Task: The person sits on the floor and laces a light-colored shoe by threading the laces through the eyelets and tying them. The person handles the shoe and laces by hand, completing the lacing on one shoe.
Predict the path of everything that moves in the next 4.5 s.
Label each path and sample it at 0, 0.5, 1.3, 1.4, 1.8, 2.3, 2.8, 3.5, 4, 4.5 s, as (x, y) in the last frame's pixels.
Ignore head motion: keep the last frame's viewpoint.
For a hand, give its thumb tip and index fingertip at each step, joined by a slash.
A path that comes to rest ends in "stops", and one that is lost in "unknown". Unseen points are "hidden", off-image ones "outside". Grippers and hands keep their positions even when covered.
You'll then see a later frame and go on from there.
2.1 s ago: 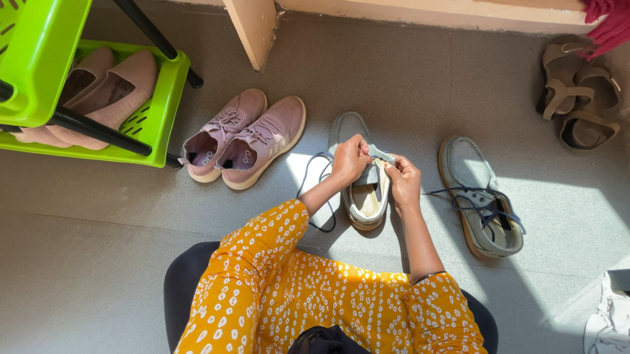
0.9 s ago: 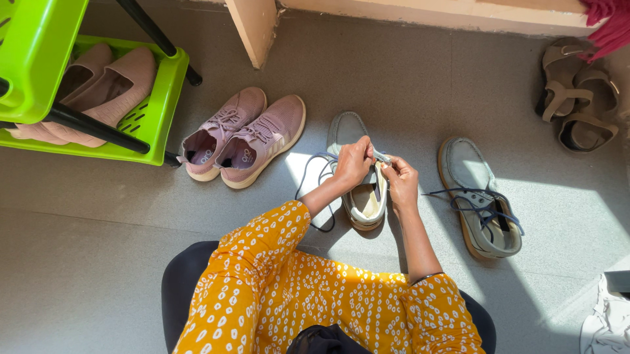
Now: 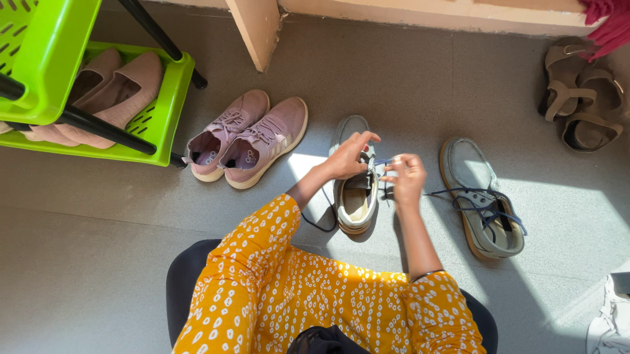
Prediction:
navy blue shoelace: (370, 165) (381, 171) (380, 168) (387, 168) (390, 177) (372, 173) (387, 184) (393, 188) (395, 189) (336, 171)
left hand: (364, 168)/(376, 140) (329, 132)/(337, 113) (349, 208)/(339, 196) (350, 206)/(340, 196) (347, 198)/(342, 183) (350, 187)/(338, 170) (340, 177)/(341, 168) (338, 172)/(343, 166) (344, 172)/(343, 170) (248, 108)/(255, 109)
right hand: (396, 158)/(395, 159) (586, 212)/(579, 207) (446, 167)/(446, 173) (508, 176)/(499, 181) (490, 169)/(491, 163) (379, 158)/(375, 150) (350, 172)/(353, 172) (351, 176)/(352, 173) (357, 177)/(356, 172) (365, 180)/(363, 164)

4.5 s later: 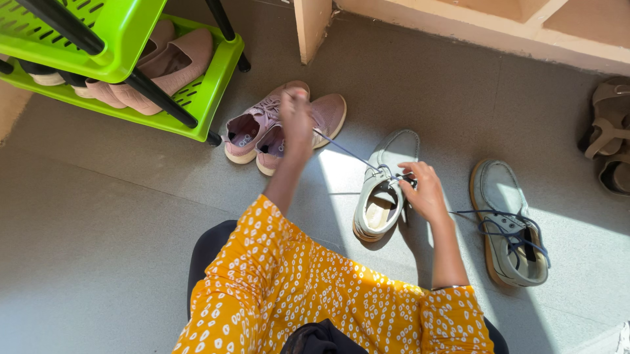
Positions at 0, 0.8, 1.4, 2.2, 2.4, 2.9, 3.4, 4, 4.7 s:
navy blue shoelace: (374, 168) (375, 163) (363, 165) (337, 159) (335, 161) (339, 164) (341, 164) (351, 168) (352, 169)
left hand: (301, 94)/(307, 96) (312, 104)/(313, 114) (307, 105)/(295, 102) (404, 164)/(382, 141) (404, 162)/(388, 140) (409, 173)/(400, 164) (390, 183)/(391, 182) (399, 180)/(395, 179) (399, 182)/(398, 183)
right hand: (399, 182)/(399, 166) (421, 182)/(419, 172) (412, 182)/(412, 173) (382, 186)/(386, 175) (393, 182)/(393, 176) (404, 177)/(404, 174) (400, 187)/(406, 175) (404, 188)/(409, 180) (407, 188)/(408, 180)

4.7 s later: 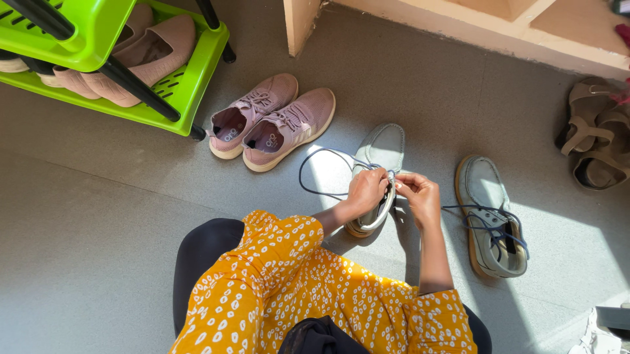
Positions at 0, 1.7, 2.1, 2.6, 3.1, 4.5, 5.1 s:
navy blue shoelace: (340, 165) (397, 181) (386, 176) (396, 173) (398, 176) (379, 175) (385, 176)
left hand: (388, 179)/(386, 179) (372, 183)/(363, 168) (366, 176)/(364, 170) (365, 176)/(365, 173) (368, 175)/(369, 173) (362, 176)/(356, 173) (361, 170)/(365, 162)
right hand: (396, 184)/(396, 177) (606, 212)/(615, 204) (393, 178)/(391, 170) (379, 176)/(381, 176) (377, 177)/(380, 176) (408, 185)/(411, 181) (434, 179)/(439, 163)

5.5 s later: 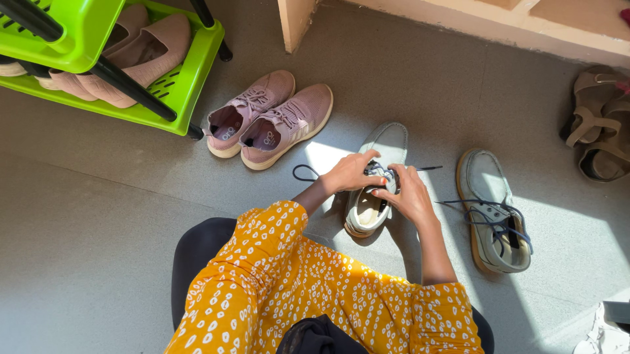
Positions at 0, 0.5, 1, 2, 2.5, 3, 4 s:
light gray boat shoe: (375, 180) (374, 185) (374, 187) stops
navy blue shoelace: (378, 172) (378, 180) (378, 182) (372, 184) stops
left hand: (377, 181)/(376, 159) (375, 193)/(370, 175) (372, 172)/(364, 187) (367, 181)/(362, 182) (366, 176)/(366, 177) (368, 177)/(366, 179) (370, 182)/(358, 176)
right hand: (379, 193)/(391, 170) (394, 194)/(392, 169) (397, 195)/(393, 170) (393, 195)/(391, 169) (389, 195)/(389, 172) (387, 194)/(380, 169) (418, 170)/(407, 159)

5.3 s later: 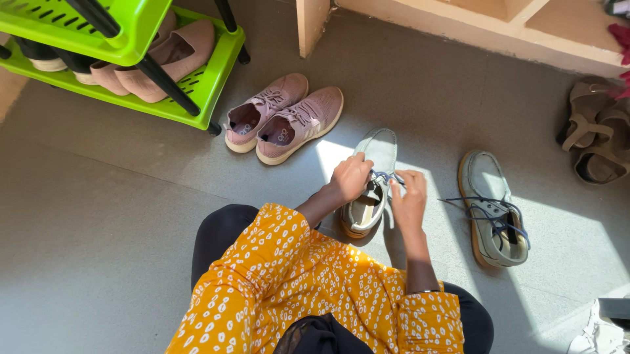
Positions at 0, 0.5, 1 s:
navy blue shoelace: (382, 177) (386, 175) (407, 198)
left hand: (370, 180)/(367, 170) (361, 176)/(363, 165) (357, 176)/(358, 169)
right hand: (393, 183)/(396, 174) (418, 172)/(420, 180) (572, 224)/(565, 226)

